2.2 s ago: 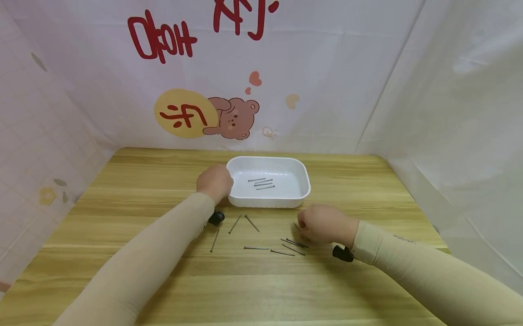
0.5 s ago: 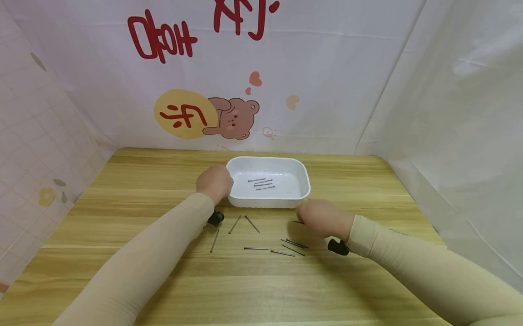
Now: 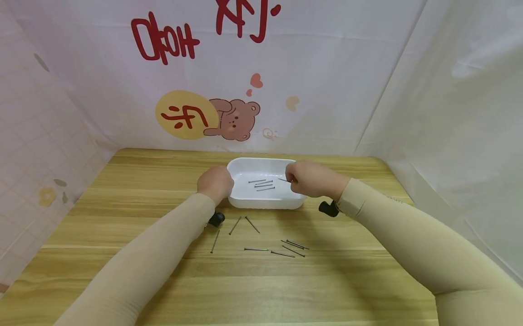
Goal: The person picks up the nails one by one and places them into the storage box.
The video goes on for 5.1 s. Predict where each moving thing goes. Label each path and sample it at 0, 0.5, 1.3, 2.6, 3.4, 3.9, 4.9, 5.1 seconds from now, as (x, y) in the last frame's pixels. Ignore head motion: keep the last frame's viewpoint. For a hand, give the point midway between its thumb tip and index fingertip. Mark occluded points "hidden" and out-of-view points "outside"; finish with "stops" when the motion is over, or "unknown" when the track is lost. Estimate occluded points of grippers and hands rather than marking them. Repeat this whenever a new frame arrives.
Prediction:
thin metal nail: (285, 180) (264, 173) (251, 189) stops
right hand: (296, 185) (271, 175) (253, 187) (269, 188) (292, 232) (296, 243) stops

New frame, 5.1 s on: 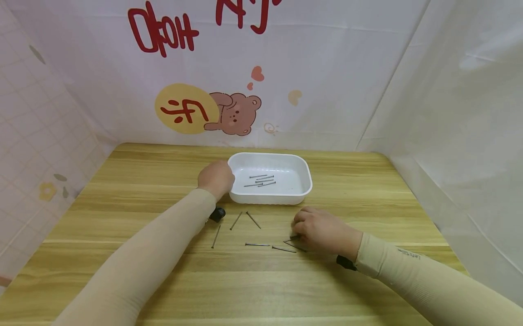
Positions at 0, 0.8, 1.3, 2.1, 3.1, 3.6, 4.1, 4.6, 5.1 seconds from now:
thin metal nail: (297, 237) (295, 238) (295, 226) (271, 165) (254, 181) (255, 183) stops
right hand: (298, 237) (304, 234) (300, 222) (277, 164) (257, 178) (259, 180) (260, 179) (262, 171) (272, 181)

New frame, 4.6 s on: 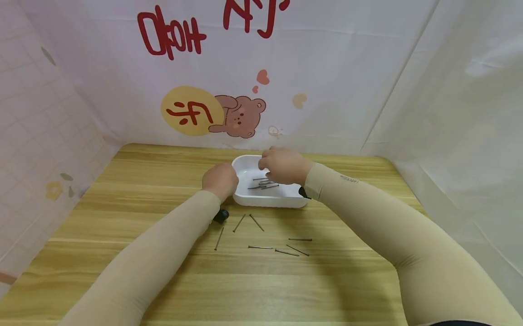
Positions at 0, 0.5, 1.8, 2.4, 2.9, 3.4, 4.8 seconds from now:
right hand: (266, 173) (276, 183) (295, 204) (303, 229) (310, 241) stops

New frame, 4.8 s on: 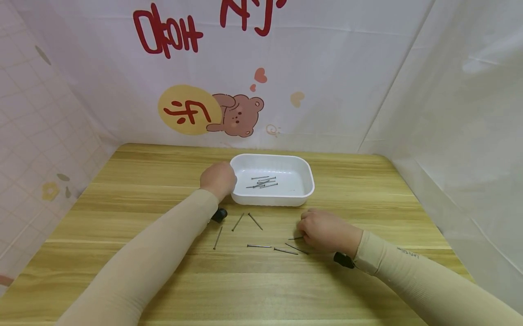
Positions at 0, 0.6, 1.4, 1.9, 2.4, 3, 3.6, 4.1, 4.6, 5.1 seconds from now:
thin metal nail: (298, 238) (304, 223) (292, 193) (283, 176) (271, 172) (265, 176) (263, 179) (263, 182) stops
right hand: (308, 237) (311, 224) (306, 195) (296, 176) (282, 172) (274, 176) (270, 177) (271, 179) (271, 178) (280, 157)

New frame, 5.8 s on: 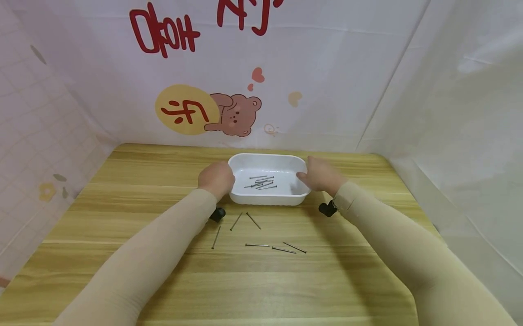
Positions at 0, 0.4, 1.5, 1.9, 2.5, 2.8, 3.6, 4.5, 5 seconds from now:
thin metal nail: hidden hidden hidden (207, 213) (207, 213) (207, 213) (209, 216) (206, 207) (232, 176)
left hand: (226, 179) (226, 179) (231, 176) (223, 179) (199, 217) (193, 222) (200, 218) (200, 210) (223, 180)
right hand: (303, 169) (307, 180) (308, 184) (308, 179) stops

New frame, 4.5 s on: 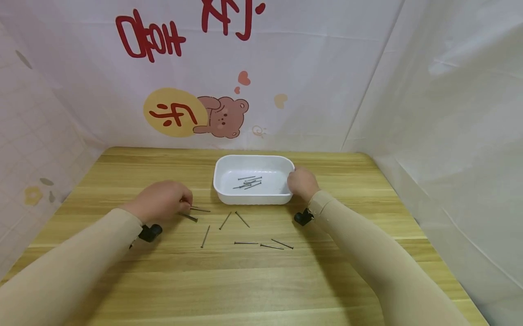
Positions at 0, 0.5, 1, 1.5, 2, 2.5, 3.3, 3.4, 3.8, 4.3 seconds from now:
thin metal nail: (194, 206) (219, 176) (240, 170) (248, 170) (252, 174) (251, 176) stops
left hand: (188, 210) (211, 180) (230, 173) (239, 169) (243, 172) stops

